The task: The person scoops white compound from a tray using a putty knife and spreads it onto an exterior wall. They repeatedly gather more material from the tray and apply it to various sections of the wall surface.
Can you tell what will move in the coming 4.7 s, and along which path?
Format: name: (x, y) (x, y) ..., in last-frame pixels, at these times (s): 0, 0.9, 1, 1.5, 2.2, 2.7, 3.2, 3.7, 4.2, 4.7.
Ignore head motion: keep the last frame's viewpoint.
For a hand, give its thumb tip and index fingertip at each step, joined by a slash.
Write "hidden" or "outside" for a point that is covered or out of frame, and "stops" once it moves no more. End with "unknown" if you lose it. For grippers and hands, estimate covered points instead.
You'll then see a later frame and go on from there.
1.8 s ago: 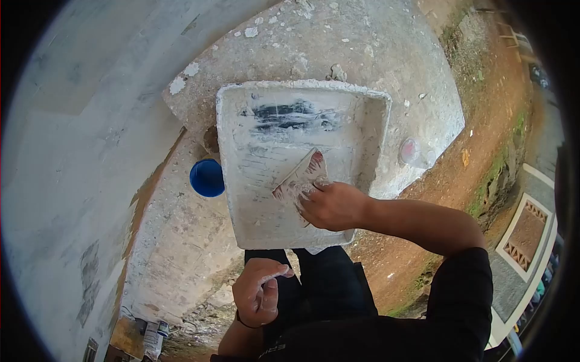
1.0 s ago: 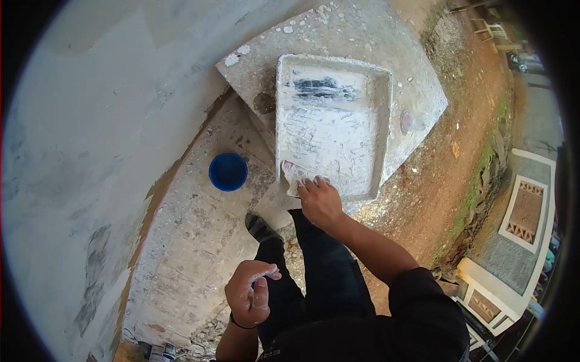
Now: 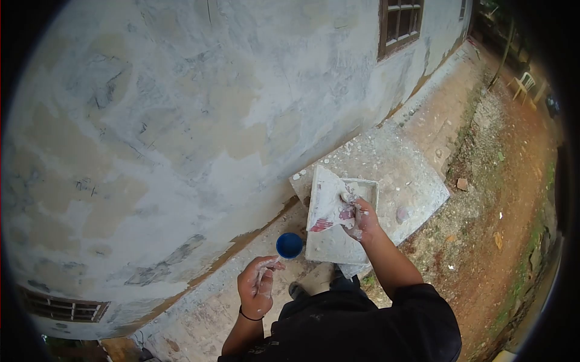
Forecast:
plaster-covered red putty knife: (330, 200) (192, 279) (178, 277) (129, 189) (134, 174) (108, 196) (132, 173) (110, 191) (116, 168) (129, 163)
left hand: (270, 272)/(274, 259) (147, 306)/(146, 295) (138, 308)/(134, 298) (117, 291)/(117, 279) (109, 263)/(109, 255) (105, 268)/(104, 259) (92, 262)/(90, 252) (80, 249)/(75, 239) (66, 220)/(58, 204) (69, 214)/(67, 197)
right hand: (348, 197)/(336, 193) (201, 282)/(199, 273) (184, 280)/(184, 271) (134, 203)/(131, 190) (144, 178)/(139, 171) (114, 212)/(108, 203) (135, 182)/(135, 171) (117, 199)/(113, 190) (119, 184)/(117, 179) (136, 167)/(136, 157)

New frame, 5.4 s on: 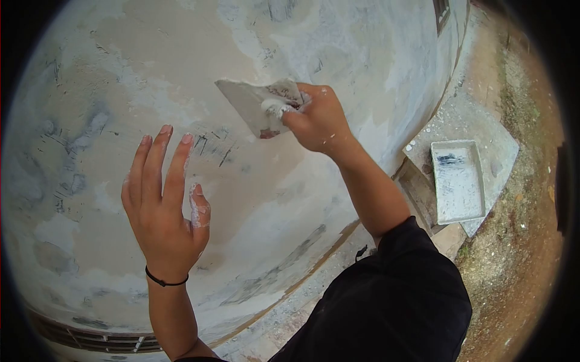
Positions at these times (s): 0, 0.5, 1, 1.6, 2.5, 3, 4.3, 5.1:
plaster-covered red putty knife: (260, 104) (296, 34) (257, 55) (226, 68) (219, 22) outside outside (275, 24)
left hand: (181, 190)/(186, 141) (190, 191)/(192, 144) (194, 199)/(194, 146) (208, 186)/(206, 130) (209, 179)/(204, 121) (212, 152)/(210, 104) (203, 167)/(193, 128) (228, 171)/(220, 125)
right hand: (276, 108)/(270, 98) (305, 49)/(307, 36) (276, 64)/(275, 55) (237, 100)/(237, 96) (226, 52)/(224, 50) outside outside (303, 18)/(286, 9)

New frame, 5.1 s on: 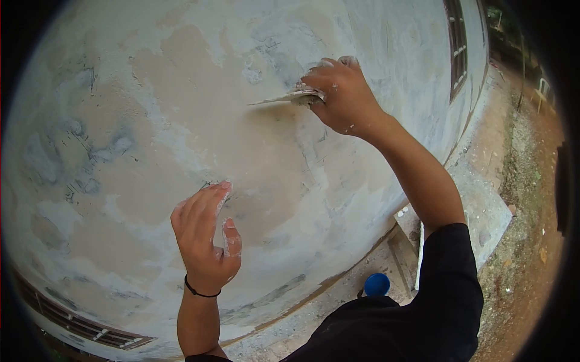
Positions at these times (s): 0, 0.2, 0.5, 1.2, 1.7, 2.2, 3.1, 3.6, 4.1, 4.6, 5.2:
plaster-covered red putty knife: (288, 98) (273, 74) (263, 67) (258, 47) (314, 113) (337, 57) (263, 64) (316, 32) (297, 49) (271, 55) (345, 35)
left hand: (224, 224)/(225, 190) (226, 222)/(225, 189) (224, 215)/(227, 181) (228, 220)/(232, 184) (236, 215)/(241, 181) unknown
right hand: (314, 96)/(301, 85) (297, 57)/(276, 44) (272, 39)/(256, 32) (278, 72)/(281, 71) (327, 127)/(323, 113) (351, 50)/(358, 43) (246, 94)/(248, 91) (314, 59)/(317, 59) (316, 45)/(317, 41) (264, 86)/(265, 81) (352, 44)/(353, 40)

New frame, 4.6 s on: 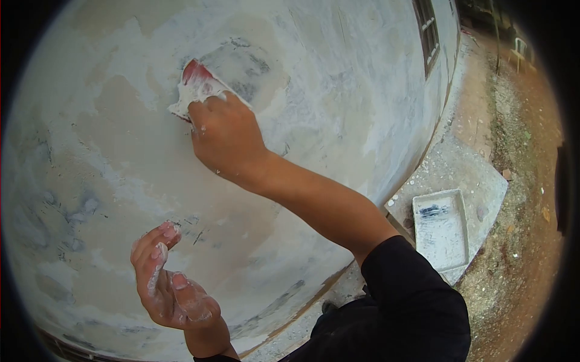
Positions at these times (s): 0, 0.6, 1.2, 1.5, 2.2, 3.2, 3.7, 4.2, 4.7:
plaster-covered red putty knife: (200, 89) (280, 42) (261, 71) (267, 68) (324, 101) (445, 222) (431, 239) (354, 161) (236, 71)
left hand: (176, 279)/(155, 240) (174, 277)/(155, 238) (174, 286)/(151, 250) (180, 282)/(160, 249) (228, 295)/(216, 265) (423, 238)/(423, 233) (416, 234)/(418, 228) (320, 199)/(323, 172) (192, 223)/(185, 191)
right hand: (201, 125)/(200, 120) (289, 50)/(291, 45) (283, 64)/(282, 51) (271, 86)/(275, 80) (335, 106)/(335, 97) (446, 231)/(447, 226) (435, 243)/(435, 238) (367, 152)/(360, 146) (247, 99)/(246, 90)

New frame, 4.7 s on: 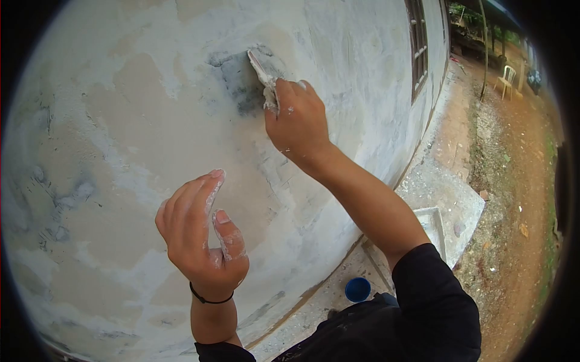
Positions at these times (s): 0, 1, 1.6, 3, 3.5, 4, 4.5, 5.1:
plaster-covered red putty knife: (266, 76) (234, 86) (301, 68) (233, 138) (315, 71) (263, 121) (250, 61) (310, 56)
left hand: (219, 214)/(216, 180) (227, 247)/(215, 204) (230, 246)/(221, 207) (227, 292)/(206, 243) (219, 282)/(205, 238) (208, 304)/(191, 260) (210, 310)/(191, 266) (259, 333)/(248, 293)
right hand: (272, 104)/(273, 95) (226, 125)/(226, 114) (318, 71)/(313, 59) (244, 157)/(241, 141) (320, 86)/(325, 78) (279, 131)/(274, 115) (245, 94)/(249, 90) (325, 53)/(322, 48)

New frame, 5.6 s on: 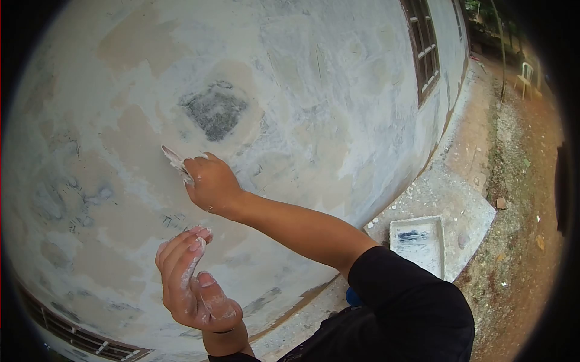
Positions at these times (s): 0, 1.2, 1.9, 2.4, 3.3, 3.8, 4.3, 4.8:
plaster-covered red putty knife: (178, 164) (425, 232) (417, 235) (417, 241) (397, 237) (395, 248) (398, 248) (400, 251)
left hand: (203, 275)/(189, 237) (394, 256)/(398, 251) (395, 261)/(401, 253) (397, 257)/(401, 248) (392, 254)/(395, 249) (387, 260)/(392, 252) (388, 260)/(392, 253) (388, 253)/(390, 248)
right hand: (190, 177)/(190, 171) (429, 235)/(428, 231) (425, 237)/(420, 233) (425, 243)/(421, 241) (400, 243)/(400, 240) (395, 252)/(397, 249) (401, 250)/(400, 250) (404, 251)/(403, 252)

